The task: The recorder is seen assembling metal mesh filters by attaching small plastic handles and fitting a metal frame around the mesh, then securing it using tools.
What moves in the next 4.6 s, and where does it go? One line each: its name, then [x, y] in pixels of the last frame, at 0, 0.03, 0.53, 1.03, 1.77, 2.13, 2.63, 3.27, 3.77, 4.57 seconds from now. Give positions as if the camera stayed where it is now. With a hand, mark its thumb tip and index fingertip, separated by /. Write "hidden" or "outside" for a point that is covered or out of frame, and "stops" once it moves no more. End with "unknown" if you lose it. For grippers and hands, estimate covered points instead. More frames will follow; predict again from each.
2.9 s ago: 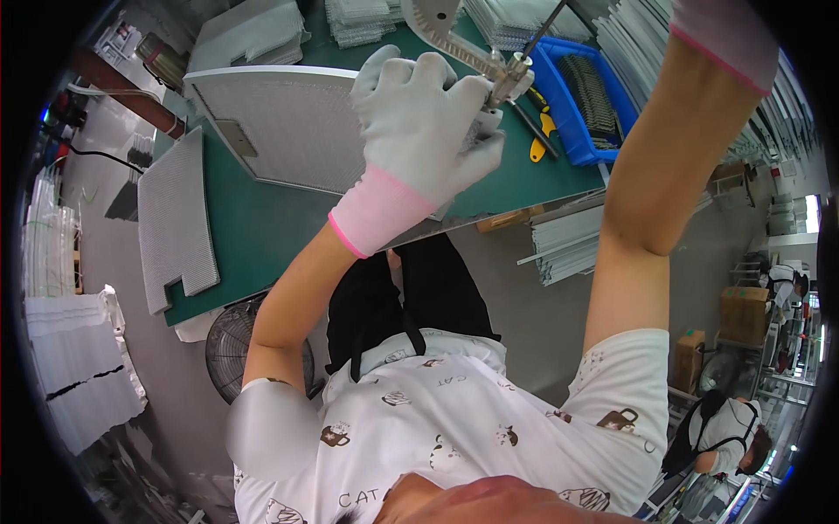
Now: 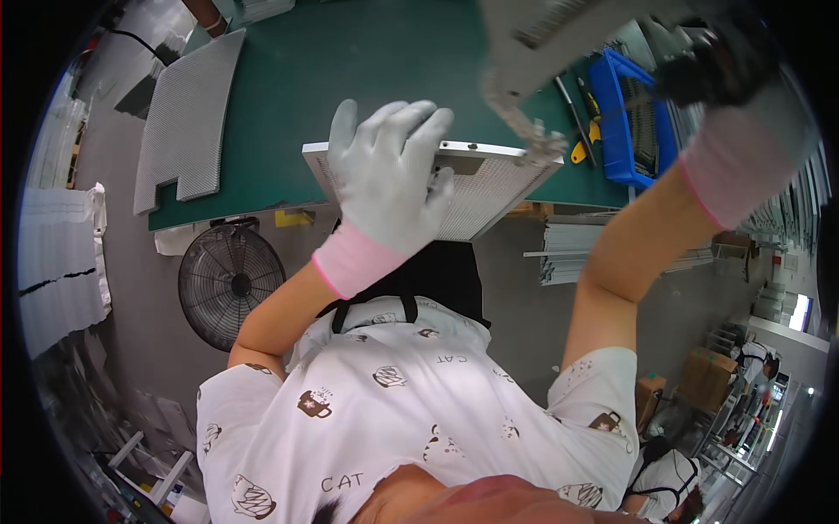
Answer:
framed metal mesh filter: [456, 191] [455, 191] [455, 198] [436, 216] [447, 205] [449, 206] [438, 216] [434, 203] [356, 21] [394, 157]
power screwdriver with screw feeder: [682, 72] [673, 57] [624, 66] [630, 44] [608, 54] [490, 31] [279, 63] [417, 38] hidden hidden
left hand: [442, 170]/[448, 121] [441, 171]/[445, 125] [441, 180]/[439, 162] [411, 204]/[408, 188] [436, 188]/[436, 165] [429, 176]/[430, 162] [418, 191]/[409, 179] [411, 194]/[406, 171] [153, 185]/[111, 156] [143, 165]/[129, 164]

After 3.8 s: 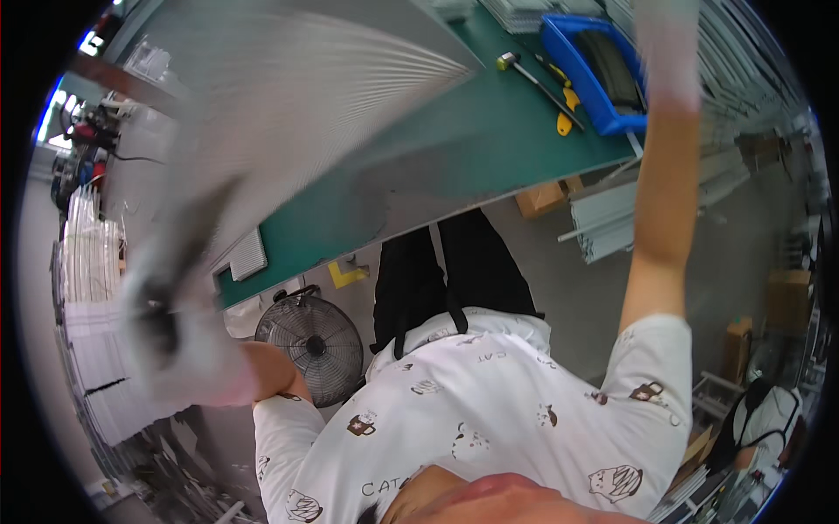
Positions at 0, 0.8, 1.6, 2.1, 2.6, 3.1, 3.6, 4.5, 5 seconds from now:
framed metal mesh filter: [295, 118] [401, 194] hidden hidden hidden hidden hidden hidden hidden
notched metal mesh sheet: [224, 218] [224, 218] [224, 218] [221, 197] [176, 204] [390, 155] [411, 156] stops
left hand: [207, 261]/[173, 250] [194, 266]/[180, 268] [207, 271]/[197, 254] [187, 291]/[182, 274] [146, 262]/[143, 263] [380, 231]/[335, 216] [404, 217]/[366, 186] [260, 109]/[250, 109] [223, 60]/[215, 63]
right hand: [574, 42]/[583, 13] [457, 249]/[452, 254] unknown

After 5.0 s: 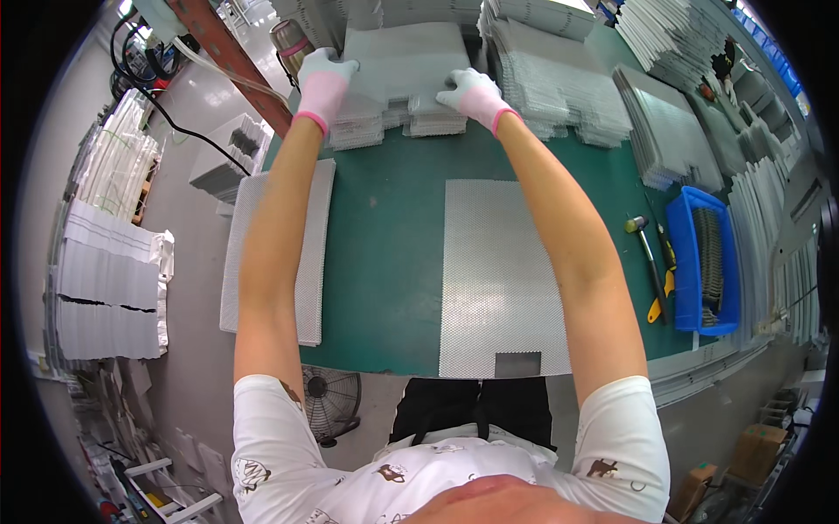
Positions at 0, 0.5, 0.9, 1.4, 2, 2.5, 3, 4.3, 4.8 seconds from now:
notched metal mesh sheet: [400, 63] [413, 71] [517, 276] [514, 280] [508, 275] [521, 268] [521, 268] hidden hidden
notched metal mesh sheet: [557, 72] [557, 72] [557, 72] [557, 72] [557, 72] [557, 72] [557, 72] [521, 280] [516, 275]
left hand: [354, 58]/[341, 55] [289, 101]/[310, 84] [453, 319]/[441, 295] [453, 326]/[438, 301] [450, 326]/[429, 290] [453, 325]/[476, 304] [462, 320]/[478, 302] [464, 302]/[443, 271] [458, 300]/[437, 267]
right hand: [442, 92]/[455, 82] [526, 73]/[518, 55] [592, 323]/[595, 308] [582, 336]/[586, 322] [569, 340]/[585, 313] [612, 109]/[626, 105] [599, 97]/[604, 93] [585, 331]/[594, 309] [574, 323]/[587, 301]

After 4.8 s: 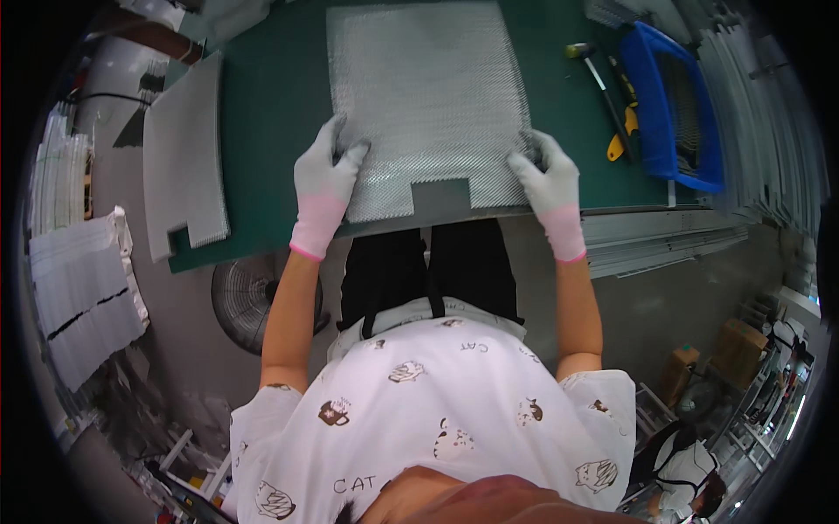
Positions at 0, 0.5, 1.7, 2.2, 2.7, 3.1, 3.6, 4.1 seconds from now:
notched metal mesh sheet: [430, 107] [427, 102] [415, 90] [415, 90] [415, 90] [415, 90] [415, 90] hidden
notched metal mesh sheet: outside outside outside outside outside outside outside [428, 105]
left hand: [363, 144]/[336, 117] [372, 144]/[330, 113] [389, 142]/[402, 135] [383, 144]/[391, 138] [387, 145]/[398, 136] [394, 142]/[398, 135] [371, 162]/[365, 142] [357, 140]/[339, 118]
right hand: [512, 155]/[527, 132] [508, 155]/[527, 121] outside outside outside outside outside [537, 153]/[548, 128]

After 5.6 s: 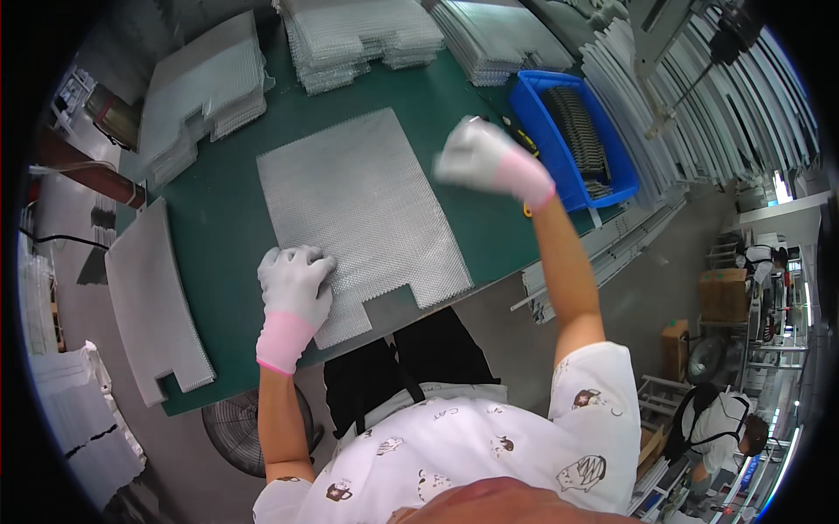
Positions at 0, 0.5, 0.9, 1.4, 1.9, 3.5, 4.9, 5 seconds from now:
notched metal mesh sheet: [505, 29] [505, 29] [496, 20] [482, 9] [303, 229] [358, 226] [375, 237] [379, 248]
small gray plastic handle: hidden hidden hidden hidden hidden hidden [526, 279] [508, 298]
left hand: [319, 283]/[330, 266] [321, 284]/[332, 266] [327, 279]/[337, 263] [326, 269]/[314, 255] [269, 284]/[265, 252] [318, 283]/[280, 254] [343, 306]/[349, 259] [366, 313]/[368, 266]
right hand: [451, 164]/[463, 157] [482, 50]/[508, 46] [508, 15]/[527, 26] [450, 53]/[499, 32] [471, 222]/[505, 169] [398, 330]/[385, 262] [547, 291]/[544, 272] [502, 326]/[497, 322]

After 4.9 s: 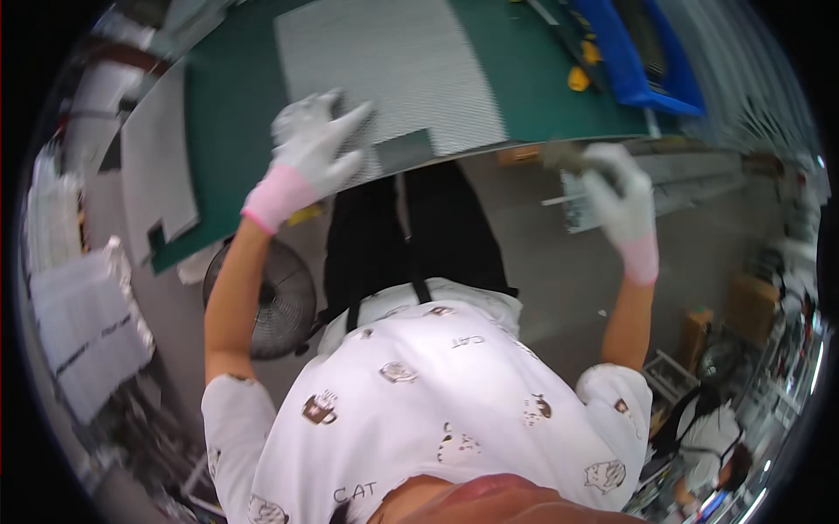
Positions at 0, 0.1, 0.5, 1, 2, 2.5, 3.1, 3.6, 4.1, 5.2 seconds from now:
notched metal mesh sheet: [393, 76] [395, 87] [394, 101] [393, 107] [393, 115] [391, 97] [391, 96] [394, 96] [391, 105] [401, 121]
small gray plastic handle: [564, 156] [541, 179] [477, 241] [448, 206] [435, 198] [436, 197] [438, 194] [439, 184] [433, 182] [437, 188]
left hand: [348, 150]/[363, 102] [373, 161]/[383, 111] [376, 205]/[370, 160] [388, 198]/[397, 199] [432, 243]/[433, 232] [458, 160]/[457, 146] [453, 160]/[453, 150] [438, 152]/[450, 138] [385, 187]/[400, 122] [396, 205]/[411, 141]
right hand: [587, 177]/[586, 153] [529, 217]/[524, 209] [484, 257]/[493, 228] [448, 211]/[444, 204] [436, 202]/[431, 200] [431, 199]/[432, 197] [434, 198]/[434, 195] [437, 185]/[433, 188] [438, 178]/[430, 184] [444, 185]/[432, 194]

